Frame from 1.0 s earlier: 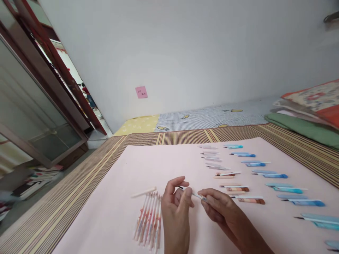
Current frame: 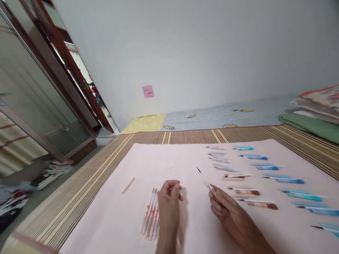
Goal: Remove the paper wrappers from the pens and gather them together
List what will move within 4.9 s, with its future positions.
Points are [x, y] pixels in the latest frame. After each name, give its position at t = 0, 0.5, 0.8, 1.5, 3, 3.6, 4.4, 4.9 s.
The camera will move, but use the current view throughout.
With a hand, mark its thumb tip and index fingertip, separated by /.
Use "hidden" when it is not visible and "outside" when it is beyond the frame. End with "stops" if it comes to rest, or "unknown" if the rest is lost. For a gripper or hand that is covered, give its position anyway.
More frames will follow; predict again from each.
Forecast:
peach pen with refill: [210, 186] [211, 187] [214, 186] [214, 183] [217, 186] [216, 185] [217, 187] [218, 188]
peach pen front barrel: [128, 186] [131, 182] [145, 177] [182, 175] [200, 195] [190, 187] [190, 180] [191, 181]
right hand: [214, 191]/[209, 188] [213, 189]/[210, 188] [215, 187]/[210, 186] [210, 185]/[208, 193] [217, 184]/[208, 195] [220, 183]/[212, 192] [224, 186]/[225, 197] [223, 189]/[224, 197]

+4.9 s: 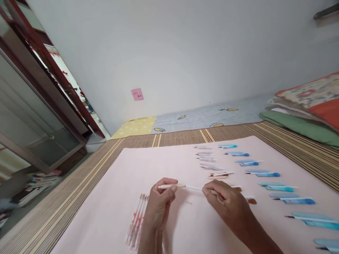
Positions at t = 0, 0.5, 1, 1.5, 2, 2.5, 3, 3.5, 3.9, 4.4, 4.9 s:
peach pen with refill: [200, 190] [195, 191] [191, 191] [192, 190] [191, 190] [193, 192] [195, 192] [197, 194] [196, 194] [193, 190] [192, 189]
peach pen front barrel: [171, 186] [176, 184] [180, 186] [180, 186] [180, 185] [183, 187] [186, 187] [183, 189] [185, 187] [181, 186] [181, 183]
left hand: [177, 185]/[176, 184] [179, 181]/[180, 185] [187, 185]/[189, 187] [186, 184]/[188, 184] [187, 183]/[189, 184] [190, 184]/[193, 188] [195, 190]/[193, 183] [188, 183]/[186, 191] [188, 188]/[187, 179] [183, 181]/[181, 181] [182, 182]/[180, 179]
right hand: [205, 190]/[206, 198] [198, 192]/[198, 198] [195, 194]/[195, 200] [199, 189]/[197, 196] [199, 190]/[199, 198] [200, 188]/[203, 202] [203, 188]/[213, 204] [197, 194]/[202, 200] [203, 187]/[204, 206] [198, 192]/[197, 196] [196, 189]/[204, 204]

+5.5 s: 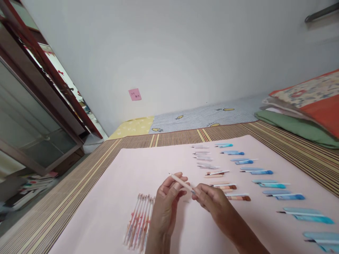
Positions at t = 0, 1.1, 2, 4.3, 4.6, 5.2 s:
peach pen with refill: [190, 188] [181, 190] [175, 192] [170, 238] stops
peach pen front barrel: [180, 181] [172, 183] [168, 183] hidden hidden hidden
left hand: [179, 182]/[180, 177] [176, 180]/[177, 185] [171, 182]/[169, 190] [185, 196]/[185, 196] [188, 195]/[187, 196] [190, 194]/[189, 195]
right hand: [194, 187]/[196, 202] [184, 191]/[184, 204] [178, 193]/[174, 208] [224, 189]/[215, 190] [251, 198]/[241, 196] [238, 190]/[233, 193]

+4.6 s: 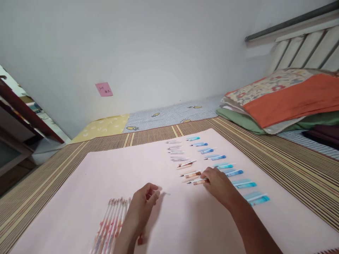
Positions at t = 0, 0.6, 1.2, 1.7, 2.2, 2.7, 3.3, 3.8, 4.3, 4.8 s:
peach pen front barrel: hidden hidden [190, 180] [187, 179] [163, 180] [156, 178] [157, 177] [159, 177] [159, 177] [157, 179]
left hand: [159, 191]/[159, 192] [160, 189]/[160, 191] [161, 189]/[162, 191] [165, 189]/[165, 188] [160, 183]/[163, 183] [154, 182]/[158, 180] [155, 183]/[157, 181] stops
right hand: [211, 181]/[204, 181] [202, 177]/[198, 181] [204, 183]/[198, 182] [199, 180]/[193, 181] [194, 172]/[189, 170] [194, 180]/[191, 187] [198, 186]/[193, 188] [198, 187]/[191, 188] [196, 184]/[191, 188] [186, 185]/[183, 189]

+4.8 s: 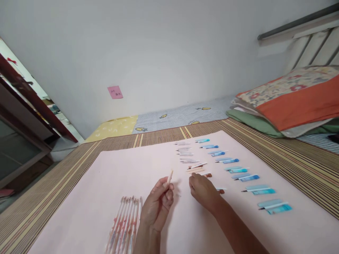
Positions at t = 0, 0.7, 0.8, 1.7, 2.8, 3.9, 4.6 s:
peach pen front barrel: [169, 179] [182, 183] [182, 183] [178, 183] [175, 182] [187, 193] [186, 216]
white pen refill: hidden hidden hidden [212, 185] [210, 180] [207, 180] [199, 191]
left hand: [169, 184]/[168, 180] [179, 186]/[181, 185] [179, 186]/[182, 185] [174, 184]/[178, 185] [173, 183]/[178, 186] [185, 192]/[187, 196] [193, 197]/[203, 200]
right hand: [197, 187]/[194, 191] [189, 172]/[189, 174] [189, 173]/[189, 175] [227, 182]/[225, 187] [225, 181]/[225, 182] [217, 171]/[212, 175] [204, 173]/[203, 180]

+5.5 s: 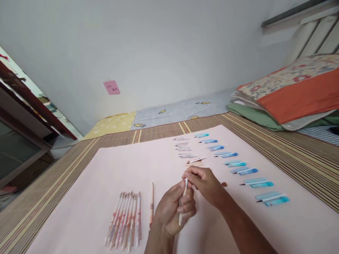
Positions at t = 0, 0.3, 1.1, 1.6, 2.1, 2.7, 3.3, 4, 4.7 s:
peach pen front barrel: [182, 210] [180, 211] [180, 213] [179, 207] [181, 210] [185, 212] [169, 204] [163, 202] [165, 200]
white pen refill: [185, 188] [184, 189] [185, 193] [181, 187] [185, 188] [192, 190] [174, 183] [166, 182] [167, 181]
peach and brown pen rear barrel: [223, 184] [223, 184] [223, 184] [217, 184] [209, 175] [210, 183] [211, 176] [216, 177] [213, 163]
left hand: [185, 182]/[191, 187] [184, 182]/[188, 189] [185, 183]/[187, 190] [182, 180]/[185, 188] [186, 183]/[189, 192] [193, 190]/[196, 200] [175, 180]/[178, 190] [167, 178]/[170, 187] [168, 176]/[173, 184]
right hand: [185, 173]/[187, 183] [184, 175]/[186, 186] [181, 176]/[184, 184] [224, 187]/[219, 185] [206, 177]/[206, 178] [205, 182]/[204, 181] [212, 177]/[211, 179] [219, 177]/[217, 179] [216, 164]/[218, 165]

